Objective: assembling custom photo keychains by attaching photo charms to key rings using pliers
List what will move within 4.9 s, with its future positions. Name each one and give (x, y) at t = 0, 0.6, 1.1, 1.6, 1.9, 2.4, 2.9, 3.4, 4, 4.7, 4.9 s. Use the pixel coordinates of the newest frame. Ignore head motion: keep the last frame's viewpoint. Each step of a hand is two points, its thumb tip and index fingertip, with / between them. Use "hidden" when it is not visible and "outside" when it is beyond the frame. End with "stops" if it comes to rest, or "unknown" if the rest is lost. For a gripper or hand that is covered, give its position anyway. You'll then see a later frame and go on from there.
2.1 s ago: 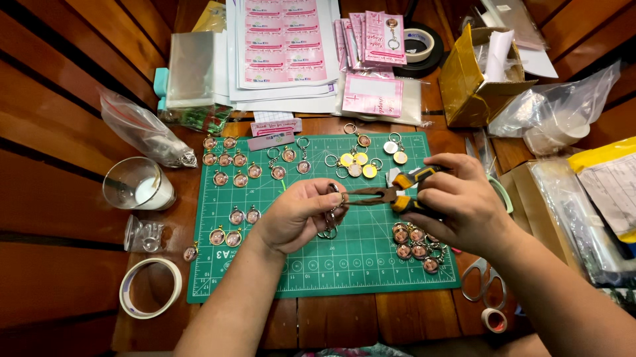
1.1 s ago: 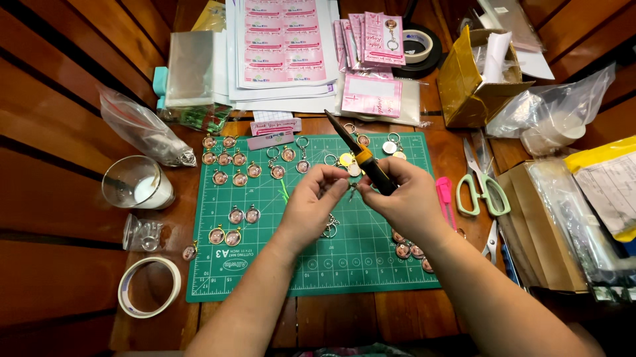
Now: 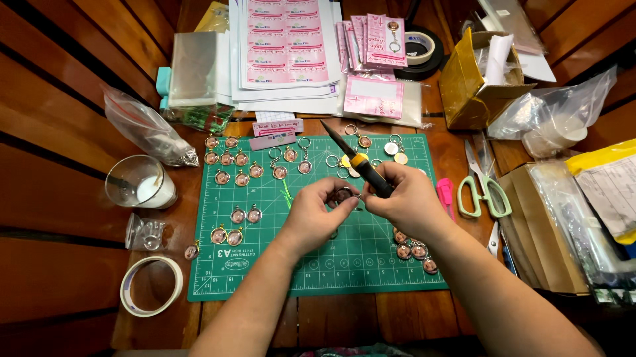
yellow and black needle-nose pliers: (359, 162) (372, 157) (396, 189) (399, 185) (399, 183) (401, 184) (405, 186) (405, 186) (407, 188) (396, 162) (376, 163)
photo charm keychain with ring: (343, 196) (332, 186) stops
left hand: (356, 202)/(354, 191) (343, 186)/(344, 181) (340, 184)/(340, 180) (342, 187)/(343, 180) (341, 186)/(342, 179) (342, 190)/(342, 184) (345, 192)/(346, 187) (344, 193)/(345, 187) (346, 193)/(347, 188) (345, 186)/(345, 180) (345, 185)/(344, 179)
right hand: (364, 199)/(370, 191) (369, 182)/(372, 182) (403, 210)/(418, 204) (409, 203)/(425, 197) (409, 199)/(426, 196) (410, 204)/(434, 197) (414, 203)/(437, 195) (414, 203)/(436, 195) (418, 206)/(436, 199) (373, 195)/(382, 185) (355, 188)/(369, 187)

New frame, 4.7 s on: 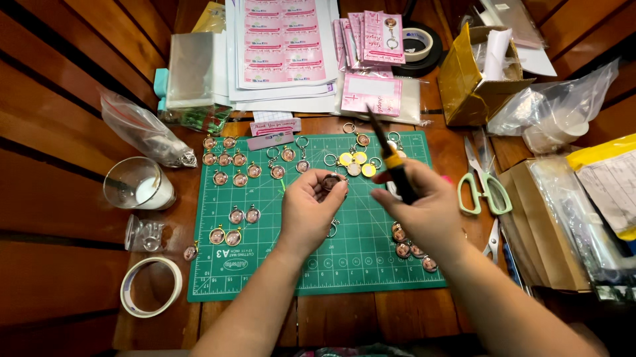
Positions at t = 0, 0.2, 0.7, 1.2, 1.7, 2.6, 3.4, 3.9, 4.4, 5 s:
yellow and black needle-nose pliers: (394, 160) (373, 161) (380, 165) (497, 187) (534, 204) (477, 203) stops
photo charm keychain with ring: (331, 182) (331, 183) (353, 191) (381, 208) (395, 215) (418, 225) hidden hidden hidden hidden
metal key ring with chain: hidden hidden hidden hidden (325, 225) (325, 225) hidden hidden (329, 225) (328, 206)
left hand: (343, 184)/(343, 179) (343, 184)/(342, 177) (362, 196)/(363, 188) (387, 215)/(388, 208) (423, 236)/(419, 237) (288, 213)/(287, 205) (272, 212)/(272, 210) (274, 214)/(275, 212) (328, 231)/(325, 226) (327, 197)/(329, 202)
right hand: (371, 194)/(380, 183) (353, 186)/(367, 185) (371, 189)/(379, 187) (474, 214)/(482, 209) (511, 227)/(511, 227) (469, 227)/(486, 218) (306, 221)/(298, 216) (305, 216)/(310, 210) (377, 227)/(381, 213) (395, 234)/(393, 224)

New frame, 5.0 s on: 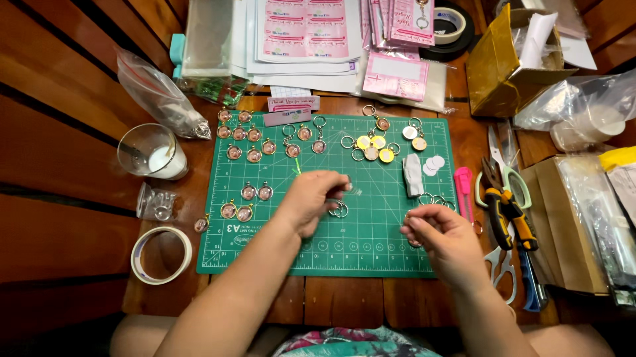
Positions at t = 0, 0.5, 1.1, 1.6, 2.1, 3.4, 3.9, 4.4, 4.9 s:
metal key ring with chain: (347, 187) (365, 194) (359, 200) (353, 202) (361, 187) (369, 185) (372, 200) stops
left hand: (346, 179)/(347, 184) (361, 189)/(361, 192) (359, 182)/(353, 177) (359, 186)/(359, 174) (359, 185)/(363, 175) (367, 182)/(367, 181) (368, 184)/(368, 187) (357, 194)/(354, 200) (353, 177)/(353, 176)
right hand: (413, 221)/(412, 211) (375, 190)/(375, 184) (363, 199)/(364, 191) (380, 191)/(376, 184) (365, 186)/(370, 174) (377, 181)/(374, 178) (383, 184)/(381, 181) (365, 197)/(365, 189) (383, 188)/(380, 188)

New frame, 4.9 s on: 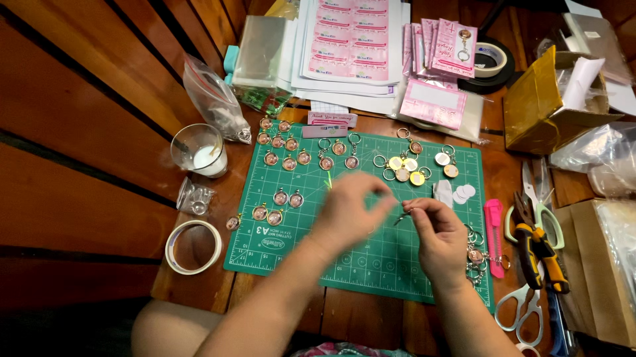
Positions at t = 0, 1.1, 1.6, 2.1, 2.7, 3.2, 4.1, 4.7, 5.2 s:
round photo charm: (271, 159) (320, 161) (391, 201) (395, 202) (399, 211) (389, 218) (383, 219) (388, 211) (394, 214)
metal key ring with chain: (401, 216) (419, 217) (401, 207) (411, 214) (408, 220) hidden hidden (394, 223) hidden
left hand: (388, 195)/(387, 194) (325, 165)/(325, 156) (388, 198)/(394, 186) (393, 199)/(399, 185) (402, 217)/(406, 204) (398, 219)/(397, 223) (395, 227)/(397, 221) (391, 212)/(394, 198) (402, 219)/(405, 211)
right hand: (414, 210)/(412, 209) (425, 209)/(422, 206) (406, 199)/(403, 197) (410, 199)/(408, 201) (403, 204)/(401, 208) (400, 215)/(397, 217) (403, 221)/(405, 224) (405, 215)/(407, 220) (404, 212)/(402, 216)

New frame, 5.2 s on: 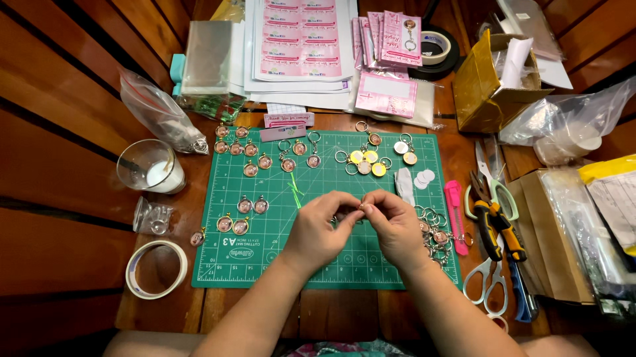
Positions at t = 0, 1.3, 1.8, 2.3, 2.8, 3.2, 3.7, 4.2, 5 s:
round photo charm: (353, 207) (354, 204) (360, 201) (351, 201) (345, 201) (346, 201) (347, 201) (349, 198) (349, 179)
metal key ring with chain: hidden hidden (368, 203) (356, 219) hidden hidden hidden hidden (355, 200)
left hand: (361, 212)/(363, 203) (363, 212)/(359, 195) (365, 211)/(362, 193) (362, 206)/(363, 199) (358, 208)/(358, 201) (358, 206)/(359, 198) (357, 209)/(358, 201) (359, 205)/(357, 197) (361, 183)/(360, 173)
right hand: (365, 204)/(364, 208) (371, 205)/(368, 210) (376, 197)/(372, 203) (371, 204)/(369, 208) (360, 213)/(357, 204) (361, 211)/(363, 205) (362, 211)/(362, 202) (365, 203)/(363, 204) (366, 180)/(367, 185)

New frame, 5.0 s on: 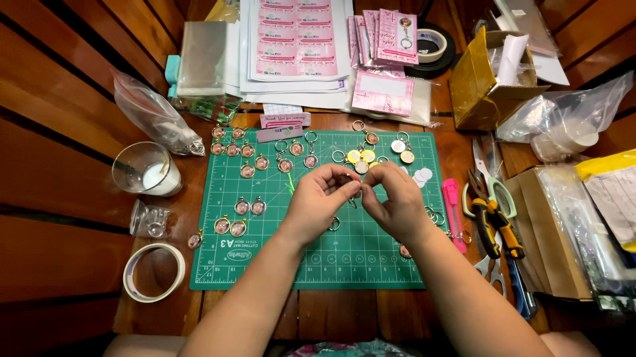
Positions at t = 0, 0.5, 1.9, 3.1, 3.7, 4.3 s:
yellow and black needle-nose pliers: (486, 207) (486, 207) (495, 185) (392, 200) stops
round photo charm: (347, 179) (349, 177) (343, 176) (334, 176) stops
metal key ring with chain: (353, 200) (360, 196) (348, 192) (342, 194) stops
left hand: (358, 183)/(358, 173) (362, 181)/(362, 174) (349, 180)/(348, 173) (343, 181)/(341, 174) stops
right hand: (363, 180)/(365, 186) (373, 178)/(367, 184) (493, 202)/(484, 212) (395, 222)/(404, 221) (393, 221)/(404, 217) (393, 221)/(403, 213)

